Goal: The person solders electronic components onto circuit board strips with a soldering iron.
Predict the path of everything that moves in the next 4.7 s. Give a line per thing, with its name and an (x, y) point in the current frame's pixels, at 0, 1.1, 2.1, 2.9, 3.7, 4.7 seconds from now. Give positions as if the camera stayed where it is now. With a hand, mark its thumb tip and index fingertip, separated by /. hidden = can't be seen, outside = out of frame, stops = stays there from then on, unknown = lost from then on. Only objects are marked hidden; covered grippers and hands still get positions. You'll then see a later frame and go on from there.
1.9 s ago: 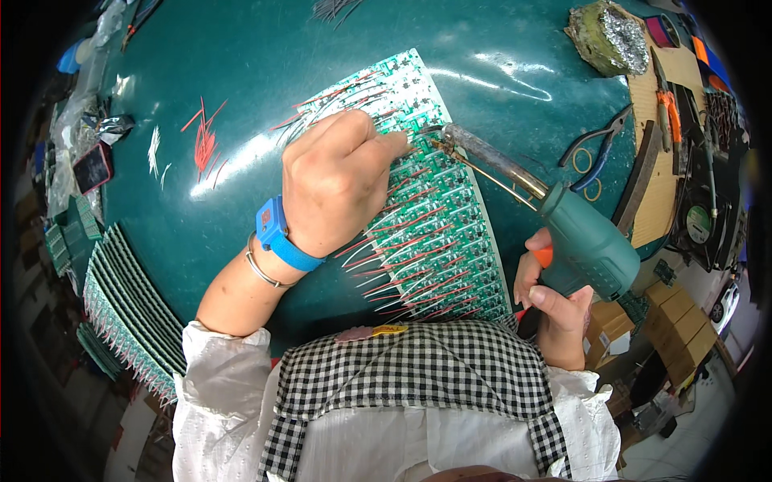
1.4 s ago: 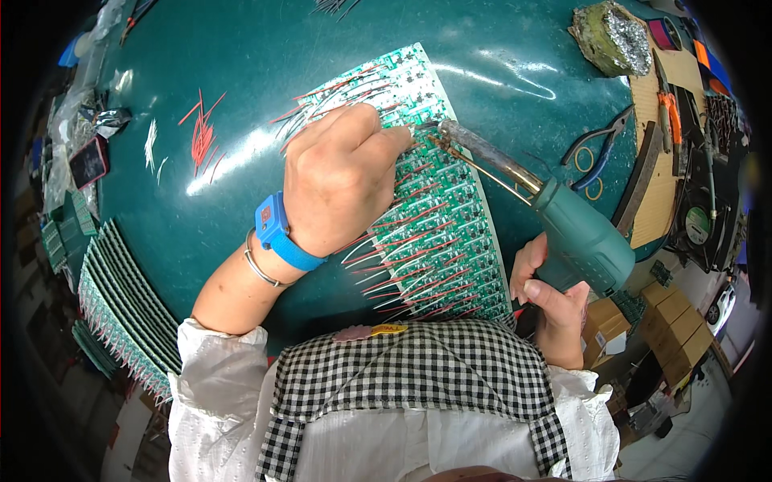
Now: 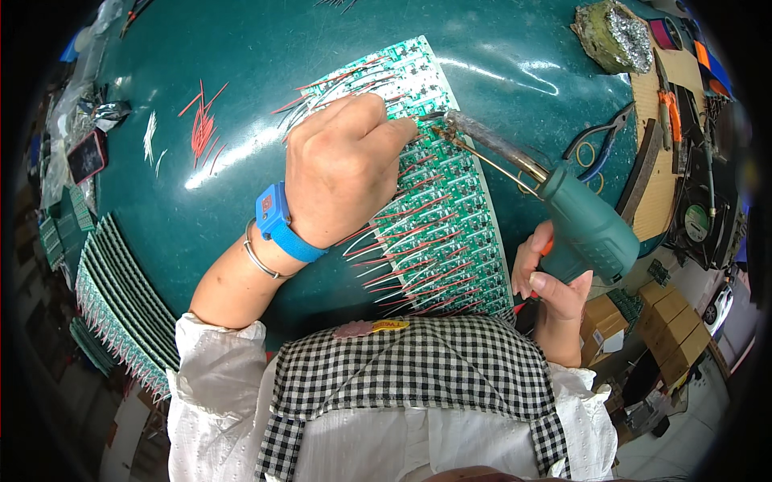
green soldering gun: (569, 196) (700, 185) (565, 213) (578, 214) (591, 217) (571, 233)
right hand: (535, 274)/(541, 229) (654, 223)/(662, 165) (527, 294)/(534, 245) (537, 286)/(543, 246) (552, 293)/(550, 223) (534, 301)/(540, 257)

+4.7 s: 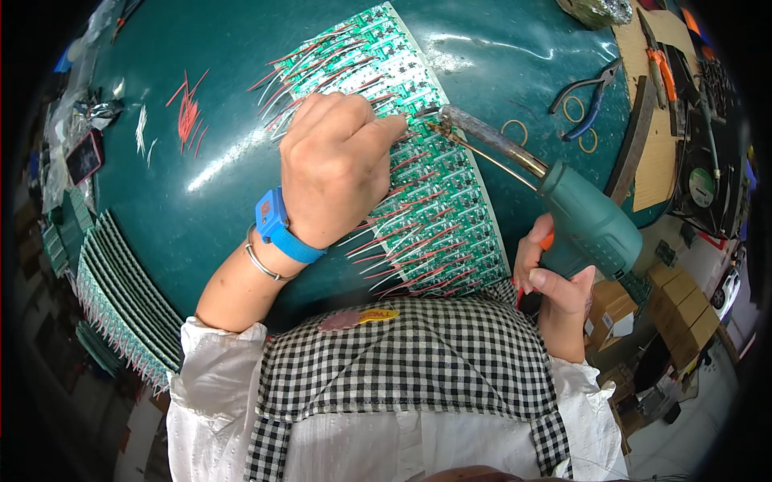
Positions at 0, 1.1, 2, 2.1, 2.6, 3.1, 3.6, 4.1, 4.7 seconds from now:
green soldering gun: (569, 195) (586, 196) (566, 211) (565, 211) (589, 205) (588, 212) (582, 224) (568, 226) (580, 224)
left hand: (384, 130)/(403, 123) (390, 128)/(402, 123) (391, 159)/(410, 145) (396, 149)/(414, 141) (399, 150)/(410, 144) (394, 153)/(410, 146) (390, 164)/(410, 158) (400, 172)/(420, 162) (400, 172)/(416, 166)
right hand: (533, 271)/(538, 224) (551, 277)/(543, 209) (534, 290)/(537, 231) (533, 280)/(540, 245) (552, 283)/(548, 219) (554, 284)/(552, 219) (551, 294)/(548, 234) (539, 290)/(545, 258) (547, 293)/(545, 236)

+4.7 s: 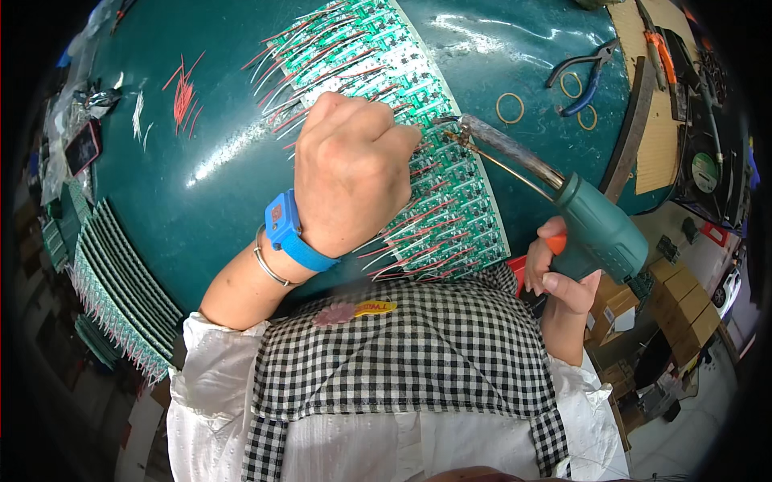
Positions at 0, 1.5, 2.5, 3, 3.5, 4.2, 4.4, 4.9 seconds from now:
green soldering gun: (583, 205) (578, 215) (576, 213) (580, 210) (617, 198) (690, 135) (642, 184) (571, 226)
left hand: (394, 148)/(410, 141) (403, 153)/(420, 150) (411, 148)/(427, 148) (409, 148)/(425, 147) (411, 146)/(427, 145) (415, 139)/(421, 140) (413, 147)/(427, 148) (423, 162)/(433, 160)
right hand: (549, 277)/(547, 218) (541, 281)/(544, 232) (536, 284)/(539, 233) (543, 280)/(545, 220) (578, 270)/(575, 202) (645, 179)/(647, 118) (595, 250)/(603, 180) (539, 288)/(543, 241)

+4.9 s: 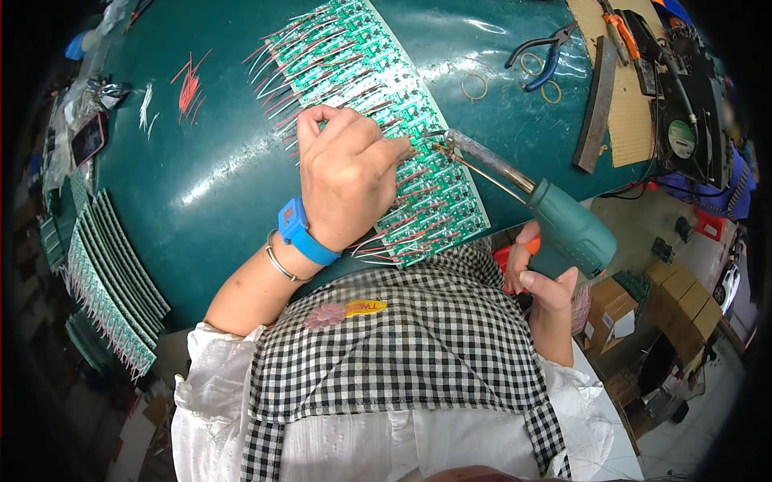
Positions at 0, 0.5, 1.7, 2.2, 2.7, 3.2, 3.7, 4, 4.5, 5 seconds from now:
green soldering gun: (554, 208) (544, 205) (587, 181) (587, 177) (573, 212) (554, 221) (549, 220) (549, 219) (566, 215) (576, 226)
left hand: (399, 149)/(406, 144) (395, 149)/(405, 149) (337, 128)/(337, 128) (166, 113)/(160, 119) (387, 162)/(404, 153) (403, 167)/(416, 159) (401, 168)/(416, 158) (399, 167)/(420, 156) (400, 165)/(421, 156) (402, 183)/(410, 179)
right hand: (525, 274)/(526, 227) (517, 272)/(516, 227) (555, 253)/(550, 189) (552, 253)/(546, 186) (542, 283)/(537, 221) (525, 287)/(524, 237) (521, 285)/(522, 248) (521, 285)/(526, 254) (536, 284)/(530, 227) (545, 293)/(541, 236)

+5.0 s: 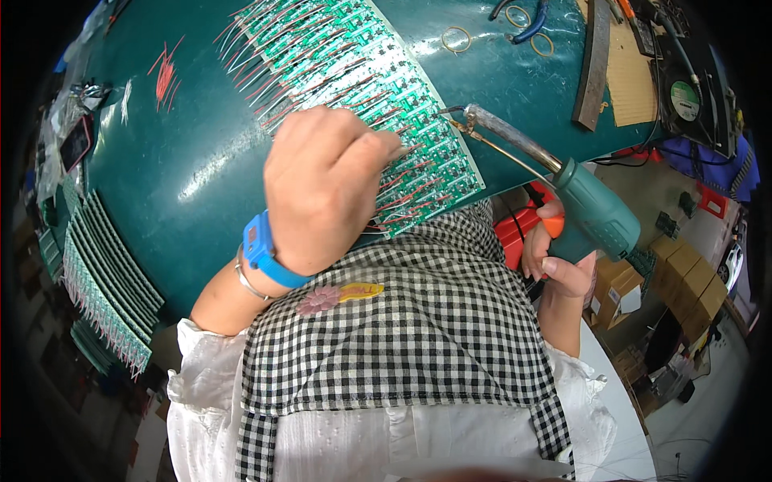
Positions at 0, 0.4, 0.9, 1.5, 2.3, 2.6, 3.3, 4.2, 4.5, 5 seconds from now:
green soldering gun: (580, 189) (575, 196) (565, 197) (557, 195) (563, 195) (559, 196) (579, 183) (645, 1) (657, 64) (630, 80)
left hand: (381, 147)/(387, 140) (401, 142)/(407, 134) (399, 141)/(406, 133) (397, 144)/(407, 136) (396, 144)/(404, 137) (397, 142)/(405, 137) (395, 143)/(403, 140) (389, 149)/(401, 143) (248, 86)/(244, 79) (138, 90)/(132, 93)
right hand: (550, 264)/(542, 201) (547, 269)/(540, 210) (539, 268)/(532, 212) (531, 266)/(529, 214) (534, 265)/(530, 216) (532, 263)/(531, 225) (548, 258)/(540, 198) (601, 38)/(592, 14) (617, 115)/(615, 62) (587, 141)/(589, 86)

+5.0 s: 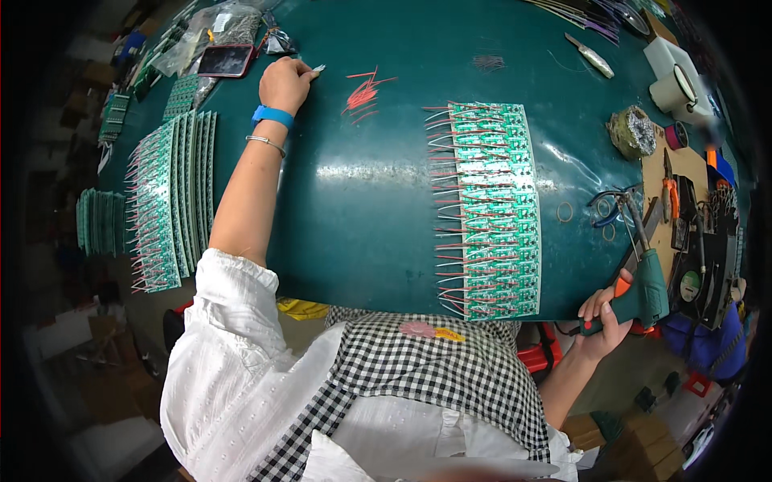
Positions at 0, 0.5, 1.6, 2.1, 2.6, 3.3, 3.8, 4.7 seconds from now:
green soldering gun: (649, 268) (646, 269) (643, 275) (643, 278) (640, 278) (630, 293) (583, 356) (568, 345)
left hand: (314, 73)/(306, 70) (303, 70)/(296, 61) (309, 65)/(300, 64) (314, 71)/(305, 69) (313, 67)/(307, 63) (423, 120)/(436, 118) (487, 271)/(513, 277) (481, 265)/(510, 265)
right hand: (608, 301)/(623, 266) (605, 304)/(621, 269) (602, 310)/(618, 274) (601, 314)/(618, 278) (599, 314)/(615, 279) (586, 334)/(604, 295) (543, 394)/(560, 356) (530, 385)/(544, 353)

